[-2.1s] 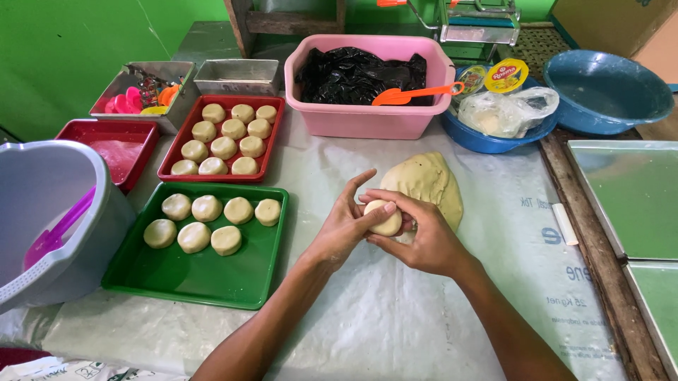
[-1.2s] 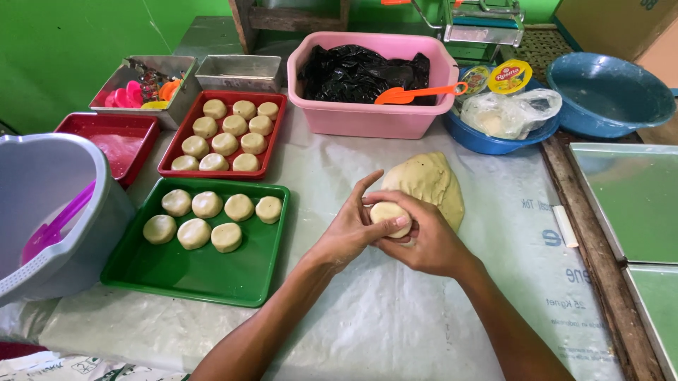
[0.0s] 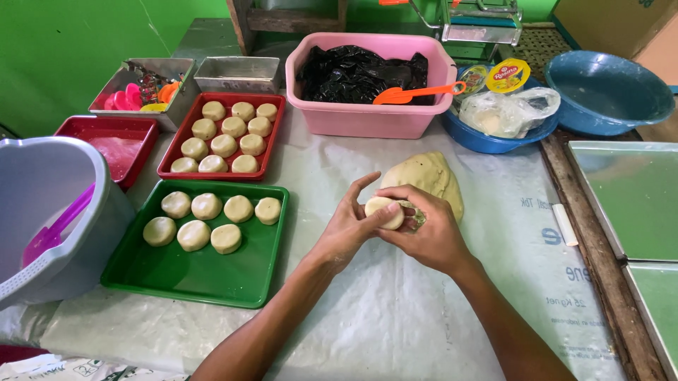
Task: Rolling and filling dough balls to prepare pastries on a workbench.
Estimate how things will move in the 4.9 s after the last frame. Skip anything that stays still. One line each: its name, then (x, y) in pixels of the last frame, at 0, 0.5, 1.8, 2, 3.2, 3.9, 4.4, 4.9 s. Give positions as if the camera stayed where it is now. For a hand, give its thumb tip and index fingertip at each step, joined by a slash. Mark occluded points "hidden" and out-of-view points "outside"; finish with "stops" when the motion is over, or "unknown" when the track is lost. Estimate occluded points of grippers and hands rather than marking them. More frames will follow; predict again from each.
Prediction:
round dough disc: (383, 213) (389, 213) (375, 210) (375, 214) (370, 218) stops
left hand: (392, 207)/(376, 175) (400, 221)/(380, 175) (411, 224)/(396, 201) (414, 231)/(399, 218) (405, 231)/(395, 223) (406, 227)/(393, 217) (404, 222)/(392, 212) (409, 226)/(394, 215)
right hand: (375, 232)/(375, 196) (371, 231)/(373, 196) (374, 216)/(377, 196) (372, 218)/(373, 197) (371, 225)/(362, 209) (376, 221)/(366, 200) (373, 222)/(368, 197) (372, 222)/(363, 206)

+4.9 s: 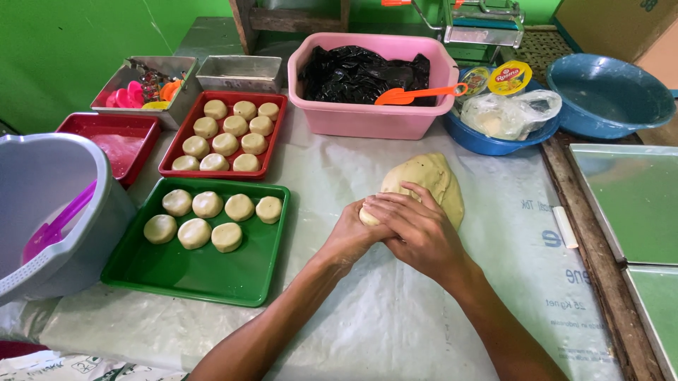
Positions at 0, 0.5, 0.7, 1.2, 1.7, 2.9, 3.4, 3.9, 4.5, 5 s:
round dough disc: (370, 216) (370, 215) (369, 209) (377, 213) (396, 215) (401, 227) (387, 210) (378, 210) (376, 216) (373, 215)
left hand: (409, 226)/(395, 215) (408, 223)/(394, 212) (408, 218)/(394, 204) (388, 199)/(377, 169) (401, 220)/(379, 174) (407, 237)/(389, 176) (387, 201)/(379, 176) (414, 228)/(403, 201) (412, 231)/(396, 224) (410, 228)/(396, 218)
right hand: (373, 222)/(364, 205) (377, 221)/(366, 204) (376, 224)/(369, 191) (367, 235)/(369, 189) (376, 231)/(376, 192) (377, 234)/(373, 209) (371, 233)/(376, 190) (372, 225)/(371, 198) (379, 221)/(369, 201) (375, 225)/(365, 200)

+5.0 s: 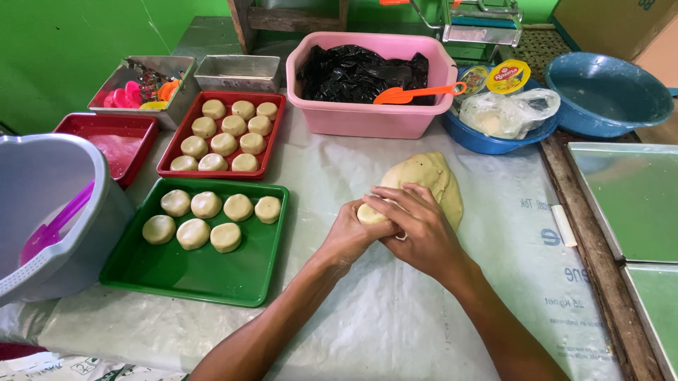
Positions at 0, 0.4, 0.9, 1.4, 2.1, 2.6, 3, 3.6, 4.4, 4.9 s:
round dough disc: (372, 214) (371, 216) (370, 219) (372, 210) (393, 211) (402, 224) (398, 226) (392, 225) (386, 219) (381, 214)
left hand: (409, 227)/(395, 217) (410, 227)/(395, 217) (405, 232)/(394, 221) (402, 222)/(395, 204) (405, 218)/(383, 171) (398, 216)/(377, 177) (405, 232)/(381, 182) (410, 239)/(390, 185) (403, 232)/(366, 175) (391, 225)/(361, 177)
right hand: (374, 224)/(364, 199) (373, 224)/(364, 201) (368, 225)/(359, 208) (369, 231)/(366, 190) (379, 219)/(389, 187) (368, 229)/(374, 206) (368, 232)/(375, 220) (366, 234)/(372, 220) (394, 221)/(372, 205) (388, 220)/(368, 207)

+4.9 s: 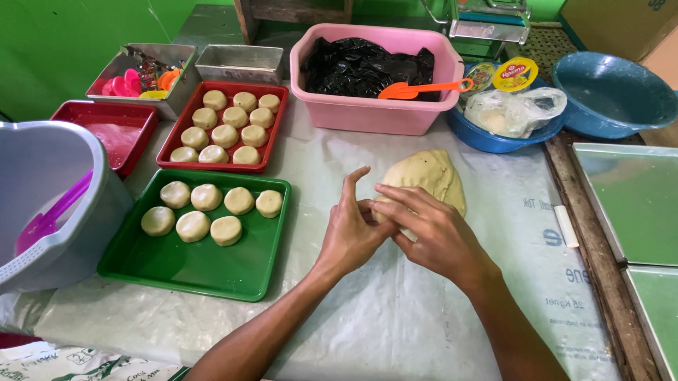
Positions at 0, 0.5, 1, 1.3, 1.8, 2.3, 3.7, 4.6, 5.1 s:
round dough disc: (386, 212) (384, 206) (392, 209) (387, 213) (423, 166) (308, 191) (262, 231) stops
left hand: (396, 222)/(366, 173) (396, 214)/(363, 168) (407, 229)/(374, 170) (401, 227)/(370, 171) (395, 231)/(364, 189) (388, 246)/(384, 233) (395, 244)/(396, 209) (386, 217)/(385, 191) (394, 220)/(395, 197)
right hand: (392, 218)/(373, 204) (390, 214)/(378, 191) (393, 212)/(382, 192) (402, 220)/(380, 202) (414, 183)/(415, 148) (301, 218)/(278, 179) (409, 202)/(410, 175) (396, 218)/(432, 197) (415, 214)/(425, 201)

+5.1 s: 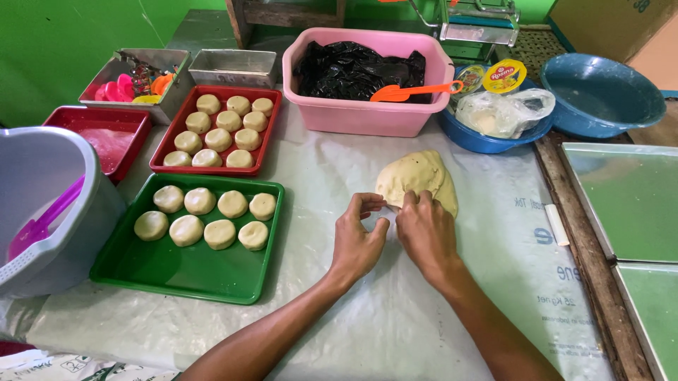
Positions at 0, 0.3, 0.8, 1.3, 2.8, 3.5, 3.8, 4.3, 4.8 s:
small ragged piece of dough: hidden hidden hidden hidden (428, 198) (429, 197) (440, 195) (363, 224) (361, 207)
left hand: (381, 223)/(381, 200) (382, 224)/(384, 205) (387, 225)/(390, 213) (389, 228)/(393, 219) (389, 229)/(394, 222) (389, 226)/(393, 220) (390, 216)/(393, 213) (357, 182)/(389, 191) (381, 199)/(385, 193)
right hand: (403, 216)/(413, 203) (414, 206)/(408, 197) (428, 210)/(415, 193) (395, 225)/(419, 195) (427, 206)/(421, 192) (427, 203)/(419, 189) (430, 196)/(426, 182) (370, 241)/(364, 185) (388, 214)/(393, 187)

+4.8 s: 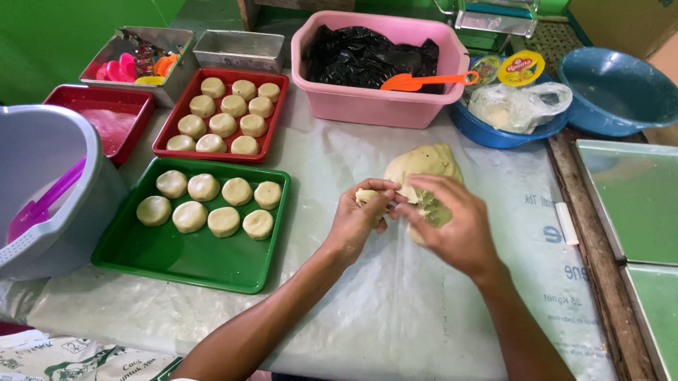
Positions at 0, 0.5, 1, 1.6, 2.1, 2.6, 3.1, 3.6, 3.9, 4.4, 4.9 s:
left hand: (391, 192)/(394, 186) (382, 183)/(388, 198) (388, 191)/(392, 202) (389, 192)/(395, 203) (390, 193)/(394, 204) (390, 194)/(391, 202) (402, 191)/(400, 192) (398, 199)/(402, 181) (396, 196)/(404, 185) (384, 174)/(380, 222) (384, 177)/(373, 219)
right hand: (399, 208)/(405, 180) (413, 218)/(414, 191) (419, 207)/(414, 198) (422, 217)/(417, 206) (428, 207)/(421, 198) (424, 189)/(422, 177) (392, 220)/(391, 178) (408, 203)/(408, 178) (410, 201)/(410, 179) (409, 197)/(405, 184) (397, 202)/(397, 182)

